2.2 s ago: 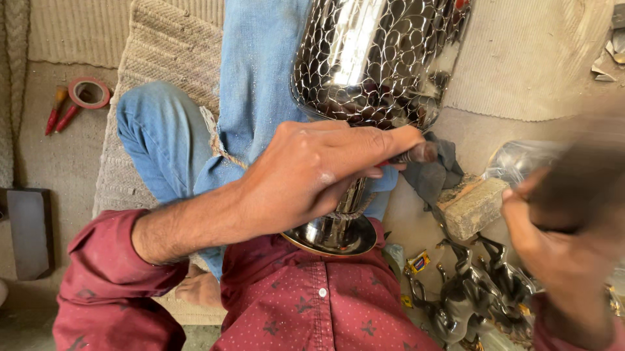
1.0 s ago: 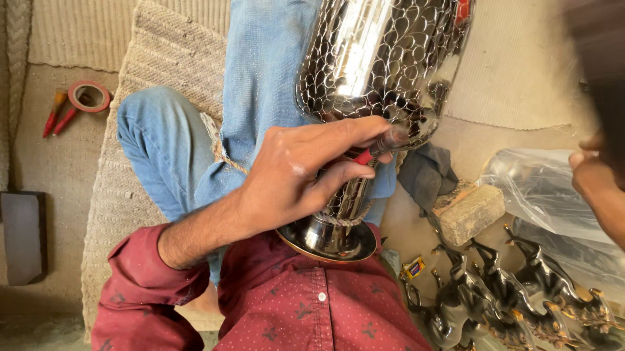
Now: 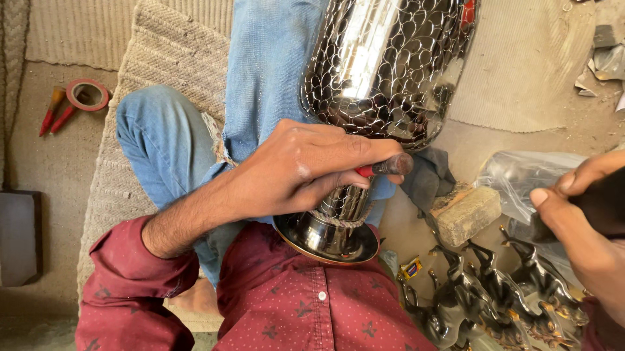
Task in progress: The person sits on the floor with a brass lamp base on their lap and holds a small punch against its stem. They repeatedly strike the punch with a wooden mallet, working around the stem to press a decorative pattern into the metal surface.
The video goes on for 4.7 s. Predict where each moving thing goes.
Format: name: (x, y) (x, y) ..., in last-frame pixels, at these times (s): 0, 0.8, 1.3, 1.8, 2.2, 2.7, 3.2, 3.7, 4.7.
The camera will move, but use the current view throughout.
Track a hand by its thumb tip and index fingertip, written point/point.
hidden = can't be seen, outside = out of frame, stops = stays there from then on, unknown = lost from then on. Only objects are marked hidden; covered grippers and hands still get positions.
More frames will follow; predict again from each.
small metal punch with red tape: (383, 168) (316, 122) (415, 185) (426, 206) (320, 177) (373, 202) (498, 185) (523, 189) (516, 180)
dark wooden mallet: (598, 205) (429, 79) (546, 167) (552, 269) (461, 236) (475, 228) (572, 246) (563, 221) (571, 158)
shiny patterned metal lamp base: (369, 112) (369, 112) (369, 112) (369, 112) (402, 115) (423, 122) (428, 119) (417, 127) (417, 127)
left hand: (362, 182)/(398, 152) (338, 141)/(310, 97) (350, 184)/(432, 171) (366, 190)/(448, 192) (332, 178)/(320, 149) (381, 208)/(375, 182) (469, 190)/(531, 162) (449, 200)/(540, 167) (452, 198)/(526, 160)
right hand: (544, 196)/(560, 196) (541, 102)/(488, 9) (529, 197)/(600, 169) (501, 237)/(530, 232) (398, 270)/(407, 243) (421, 276)/(443, 209) (444, 239)/(500, 200) (492, 227)/(548, 212) (514, 204)/(559, 185)

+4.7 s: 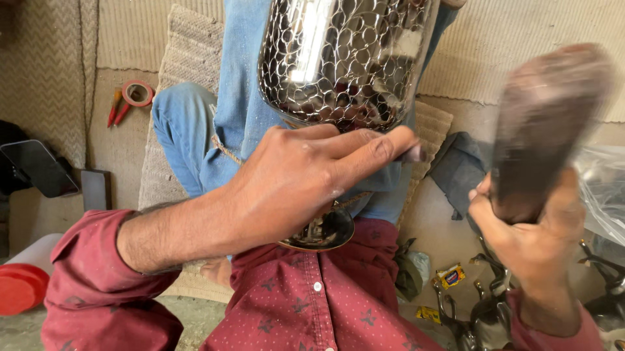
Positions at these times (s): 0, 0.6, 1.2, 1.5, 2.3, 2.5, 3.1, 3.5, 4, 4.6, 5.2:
small metal punch with red tape: (404, 154) (360, 139) (308, 136) (289, 140) (322, 148) (327, 144) (299, 228) (270, 213) (303, 167) (413, 165) (425, 169)
dark wooden mallet: (542, 132) (599, 187) (418, 107) (421, 66) (424, 105) (456, 80) (594, 206) (463, 341) (459, 329) (554, 245) (550, 257)
left hand: (342, 175)/(407, 129) (329, 155)/(367, 116) (323, 149)/(298, 109) (317, 154)/(268, 124) (336, 156)/(303, 139) (340, 157)/(322, 125) (323, 214)/(309, 194) (291, 210)/(276, 193) (317, 175)/(297, 145) (359, 169)/(425, 140) (357, 174)/(439, 138)
right hand: (476, 191)/(520, 166) (550, 173)/(571, 169) (537, 143)/(480, 79) (540, 120)/(508, 43) (546, 146)/(498, 89) (537, 152)/(551, 59) (479, 246)/(563, 189) outside outside (479, 256)/(543, 207) (494, 257)/(591, 250)

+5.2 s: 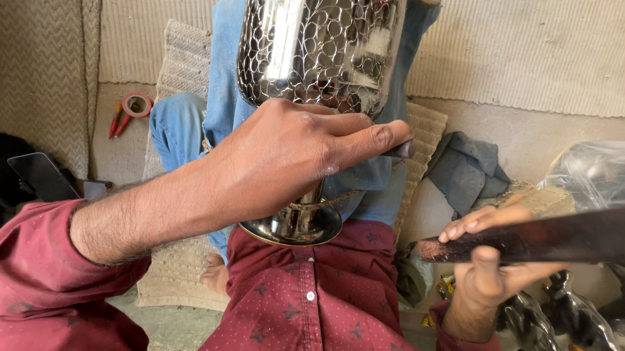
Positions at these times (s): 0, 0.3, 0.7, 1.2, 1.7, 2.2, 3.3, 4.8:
small metal punch with red tape: (394, 150) (391, 151) (376, 133) (309, 120) (297, 121) (313, 140) (394, 147) (237, 132)
dark wooden mallet: (537, 241) (491, 171) (541, 108) (417, 106) (410, 90) (422, 123) (473, 147) (284, 39)
left hand: (329, 160)/(404, 117) (327, 158)/(405, 118) (325, 154)/(378, 109) (310, 130)/(302, 86) (315, 133)/(287, 95) (322, 138)/(313, 112) (335, 158)/(401, 125) (269, 145)/(206, 112)
right hand: (480, 244)/(580, 232) (454, 203)/(525, 189) (464, 181)/(529, 121) (495, 158)/(502, 64) (504, 152)/(480, 65) (503, 163)/(490, 87) (435, 191)/(482, 150) (432, 83)/(328, 28)

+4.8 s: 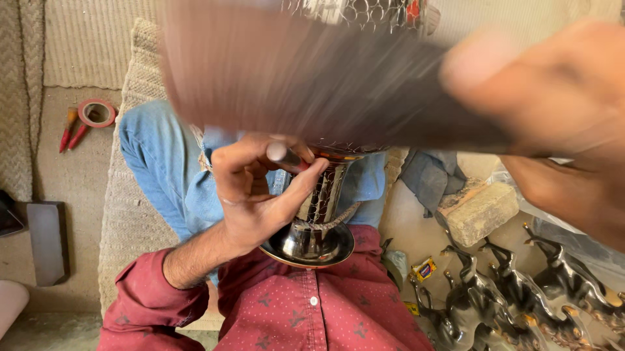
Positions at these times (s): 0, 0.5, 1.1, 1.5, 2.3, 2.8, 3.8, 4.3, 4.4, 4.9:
small metal punch with red tape: (290, 161) (314, 153) (336, 154) (373, 154) (393, 166) (342, 148) (405, 176) (409, 180) (405, 179) (361, 150)
dark wooden mallet: (361, 83) (451, 68) (432, 126) (451, 141) (500, 163) (564, 105) (483, 145) (561, 210) (465, 178) (494, 110)
left hand: (315, 171)/(267, 144) (332, 165)/(311, 135) (344, 160)/(338, 126) (354, 169)/(380, 130) (338, 180)/(402, 147) (335, 168)/(341, 127) (350, 186)/(412, 155) (345, 185)/(420, 159) (348, 189)/(414, 154) (336, 163)/(359, 132)
right hand: (492, 128)/(432, 87) (554, 148)/(528, 102) (523, 153)/(501, 105) (495, 186)/(503, 120) (482, 192)/(526, 163) (506, 171)/(556, 127) (484, 181)/(534, 146) (500, 202)/(531, 193) (492, 197)/(518, 180) (499, 171)/(539, 109)

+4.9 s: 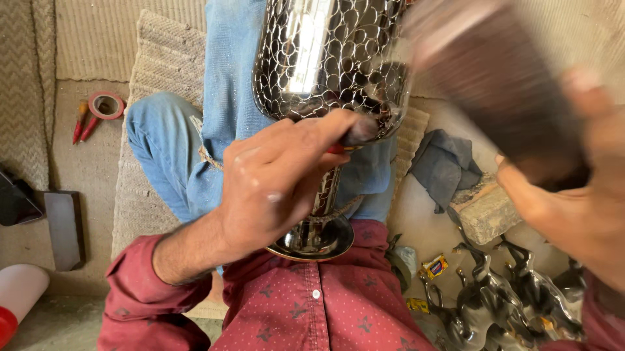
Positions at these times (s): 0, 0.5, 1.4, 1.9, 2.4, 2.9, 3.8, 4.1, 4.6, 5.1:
small metal punch with red tape: (350, 139) (312, 139) (374, 155) (406, 163) (414, 164) (401, 166) (236, 104) (133, 202) hidden hidden
dark wooden mallet: (503, 98) (407, 101) (412, 113) (466, 144) (487, 160) (454, 169) (511, 149) (405, 180) hidden hidden
left hand: (326, 154)/(345, 119) (325, 148)/(301, 120) (341, 163)/(342, 152) (356, 173)/(409, 153) (376, 172)/(426, 149) (388, 171)/(408, 153) (259, 126)/(249, 87) (141, 190)/(121, 180) (231, 271)/(221, 265) (230, 260)/(216, 253)
right hand: (508, 166)/(554, 95) (523, 140)/(443, 74) (531, 157)/(470, 104) (468, 183)/(517, 146) (476, 193)/(523, 169) (481, 195)/(525, 166) (453, 182)/(508, 153) (387, 198)/(404, 173) (368, 205)/(390, 177) (372, 203)/(387, 182)

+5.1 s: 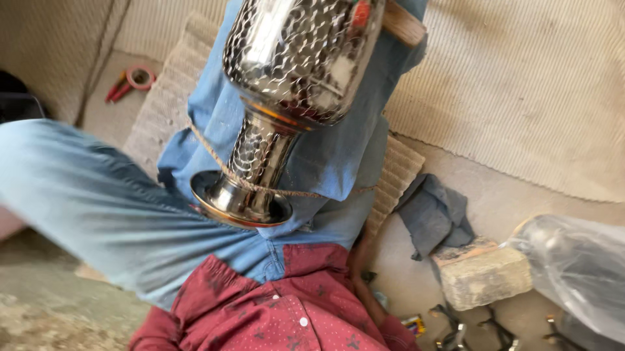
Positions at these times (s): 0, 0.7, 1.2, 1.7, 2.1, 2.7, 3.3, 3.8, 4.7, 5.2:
small metal punch with red tape: hidden (193, 127) (183, 102) (191, 121) (185, 120) (201, 126) (219, 158) (265, 121) (352, 157) (352, 160)
dark wooden mallet: hidden (320, 209) (331, 212) (326, 206) (327, 213) (329, 209) (330, 199) (391, 245) (394, 229) (426, 243)
shiny patterned metal lamp base: (286, 90) (278, 89) (277, 77) (278, 79) (278, 78) (281, 83) (283, 85) (283, 78) stops
left hand: (183, 242)/(173, 232) (193, 134)/(182, 111) (201, 112)/(186, 80) (209, 130)/(192, 102) (204, 129)/(183, 102) (207, 132)/(200, 108) (198, 160)/(219, 146) (258, 138)/(276, 109) (306, 145)/(362, 135) (311, 148)/(360, 140)
right hand: (340, 224)/(361, 206) (278, 225)/(309, 199) (255, 228)/(293, 208) (260, 224)/(301, 199) (256, 223)/(295, 205) (258, 225)/(298, 195) (272, 226)/(296, 201) (333, 224)/(378, 219) (332, 228)/(370, 219) (358, 236)/(420, 245)

